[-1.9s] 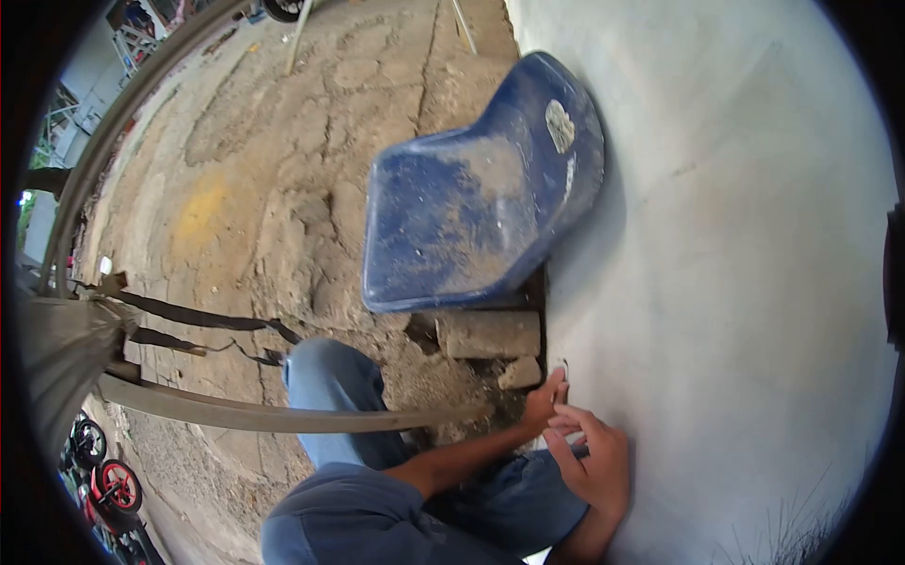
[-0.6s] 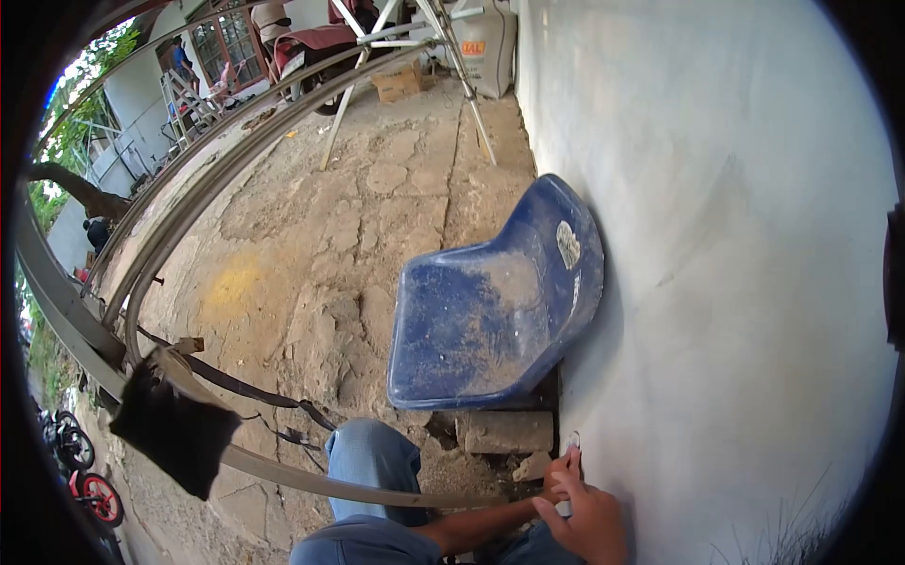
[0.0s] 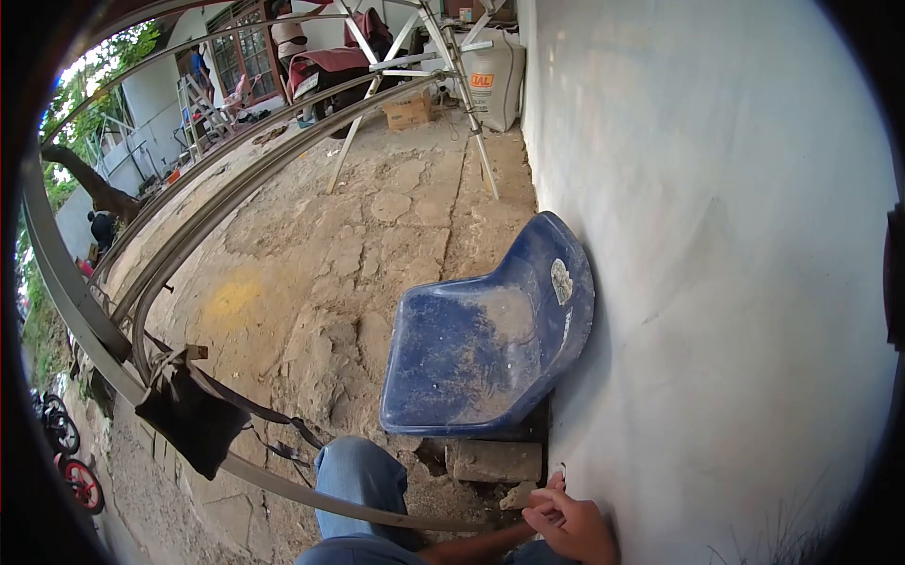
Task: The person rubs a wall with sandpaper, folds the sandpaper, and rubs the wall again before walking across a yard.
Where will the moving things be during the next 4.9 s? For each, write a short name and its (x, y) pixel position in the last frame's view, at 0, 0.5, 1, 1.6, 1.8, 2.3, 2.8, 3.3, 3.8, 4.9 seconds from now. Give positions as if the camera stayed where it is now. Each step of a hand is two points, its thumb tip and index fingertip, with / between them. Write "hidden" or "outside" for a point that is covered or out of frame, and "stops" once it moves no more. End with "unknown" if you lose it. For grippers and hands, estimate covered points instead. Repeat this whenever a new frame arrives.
sandpaper piece, red-brown with pale backing: (559, 470) (561, 465) (559, 467) (561, 463) (561, 453) (562, 454) (567, 448) (558, 471) (542, 475) (555, 482)
left hand: (566, 473)/(565, 465) (544, 485)/(558, 477) (560, 480)/(558, 473) (558, 475)/(561, 467) (565, 463)/(561, 466) (565, 471)/(562, 468) (569, 462)/(566, 460) (560, 484)/(561, 479) (544, 484)/(550, 480) (554, 511)/(561, 505)
right hand: (536, 507)/(548, 491) (533, 510)/(541, 493) (532, 510)/(539, 495) (527, 507)/(535, 493) (525, 507)/(533, 496) (526, 509)/(533, 496) (530, 517)/(535, 503) (530, 517)/(532, 501) (529, 515)/(532, 499) (526, 496)/(530, 484)

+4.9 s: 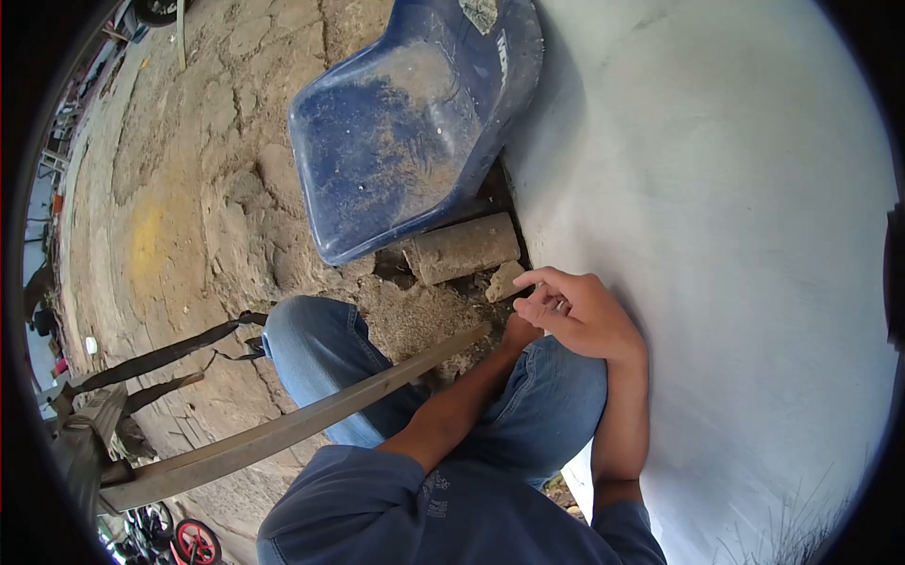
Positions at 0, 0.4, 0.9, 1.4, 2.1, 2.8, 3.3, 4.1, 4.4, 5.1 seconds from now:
sandpaper piece, red-brown with pale backing: (541, 261) (548, 263) (542, 275) (547, 235) (523, 331) (535, 326) (469, 361) (261, 416) (278, 406) (394, 420)
small folded whitish scrap: hidden hidden (583, 323) hidden hidden hidden hidden hidden hidden (455, 440)
left hand: (553, 300)/(557, 289) (561, 277)/(556, 269) (540, 279)/(541, 273) (527, 243)/(526, 244) (494, 314)/(495, 326) (479, 357)/(516, 329) (444, 406)/(458, 363) (268, 400)/(290, 351) (252, 420)/(274, 368) (392, 454)/(385, 385)
right hand: (524, 308)/(521, 287) (527, 319)/(528, 298) (548, 318)/(555, 289) (560, 327)/(592, 268) (548, 342)/(564, 308) (535, 324)/(544, 312) (459, 356)/(475, 336) (223, 449)/(246, 457) (286, 419)/(303, 417) (406, 436)/(413, 369)

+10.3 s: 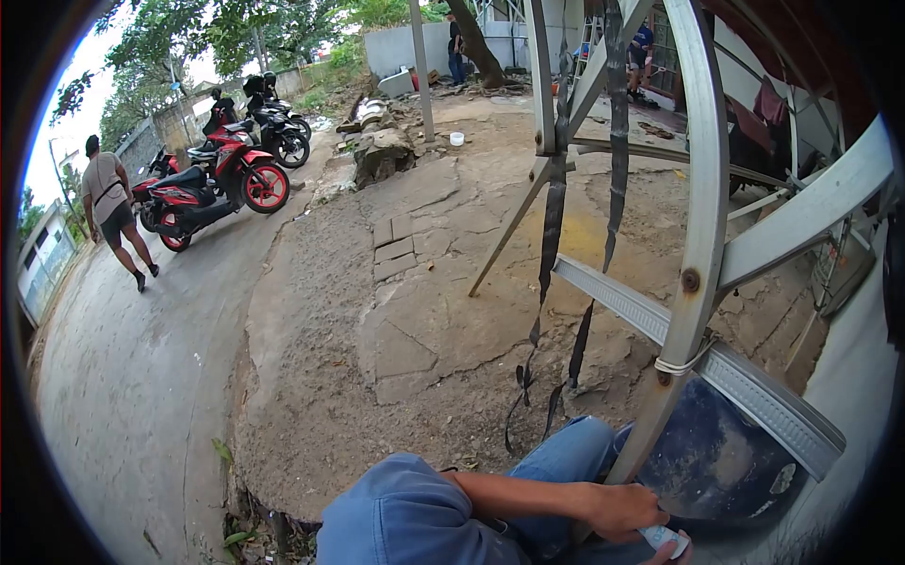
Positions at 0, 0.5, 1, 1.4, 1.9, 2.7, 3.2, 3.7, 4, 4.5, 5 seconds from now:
left hand: (630, 536)/(645, 520) (633, 538)/(656, 513) (623, 550)/(652, 523) (617, 542)/(649, 519) (619, 545)/(646, 529) (633, 554)/(673, 520) (635, 548)/(637, 534) (626, 543)/(641, 531) (624, 547)/(641, 536) (667, 546)/(656, 538) (675, 535)/(668, 520)
right hand: (682, 538)/(682, 532) (674, 539)/(683, 521) (668, 544)/(685, 525) (662, 544)/(678, 527) (672, 543)/(674, 543) (687, 544)/(680, 553) (687, 537)/(679, 541) (680, 538)/(669, 532) (682, 540)/(666, 539) (687, 551)/(669, 560) (685, 540)/(670, 553)

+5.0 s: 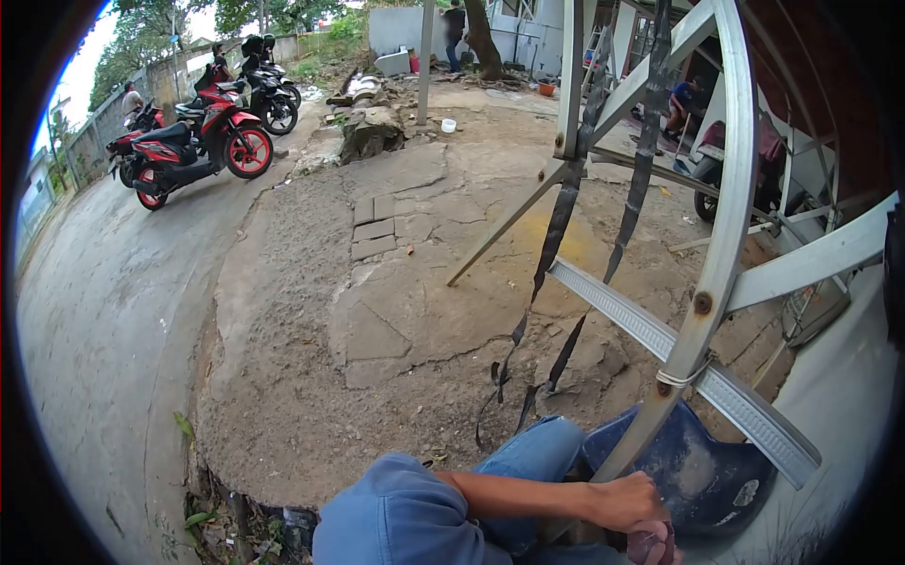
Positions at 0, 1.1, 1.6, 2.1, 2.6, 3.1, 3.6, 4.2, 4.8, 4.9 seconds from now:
sandpaper piece, red-brown with pale backing: (648, 541) (651, 524) (645, 517) (640, 535) (655, 543) (641, 533) (645, 531) (668, 516) (681, 502) (683, 502)
left hand: (663, 534)/(653, 521) (661, 529)/(659, 521) (661, 524)/(644, 520) (658, 524)/(669, 511) (661, 524)/(668, 516) (634, 549)/(652, 525) (654, 533)/(662, 524) (674, 513)/(684, 502) (685, 482)/(685, 484) (684, 487)/(686, 488)
right hand: (668, 540)/(652, 552) (647, 527)/(652, 521) (634, 543)/(632, 532) (642, 539)/(645, 528) (657, 534)/(659, 528) (639, 538)/(633, 531) (640, 534)/(650, 522) (661, 526)/(665, 517) (678, 519)/(677, 514) (683, 517)/(681, 512)

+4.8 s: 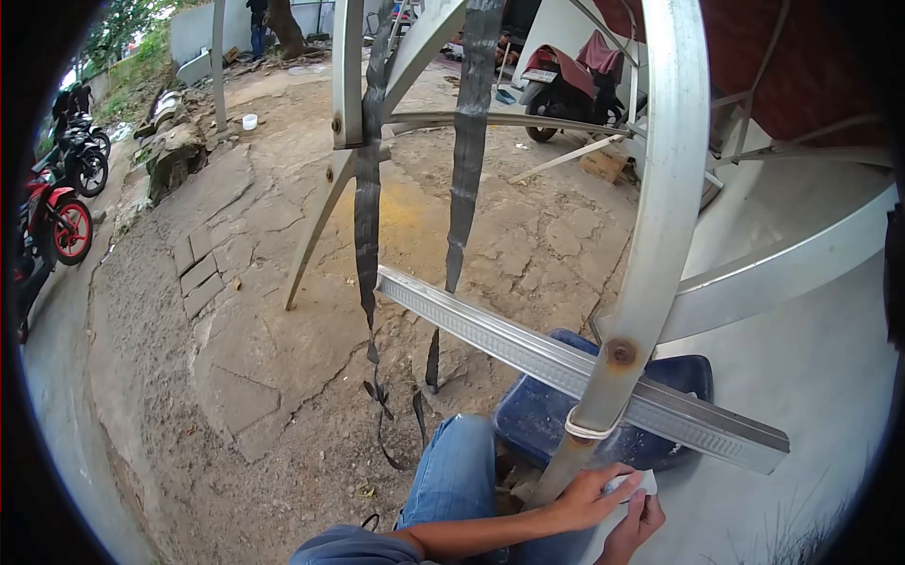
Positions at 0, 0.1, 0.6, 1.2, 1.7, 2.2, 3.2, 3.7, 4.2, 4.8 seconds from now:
left hand: (634, 479)/(632, 471) (634, 482)/(635, 473) (633, 486)/(636, 473) (634, 487)/(635, 483) (630, 480)/(632, 478) (628, 483)/(632, 476) (630, 486)/(632, 476) (630, 487)/(631, 482) (630, 497)/(635, 479) (630, 500)/(633, 484)
right hand: (639, 494)/(635, 486) (643, 491)/(638, 484) (635, 486)/(625, 495) (631, 496)/(629, 494) (632, 503)/(631, 491) (636, 492)/(632, 485) (620, 499)/(618, 492) (618, 508)/(620, 491) (637, 498)/(621, 502) (647, 501)/(637, 503)

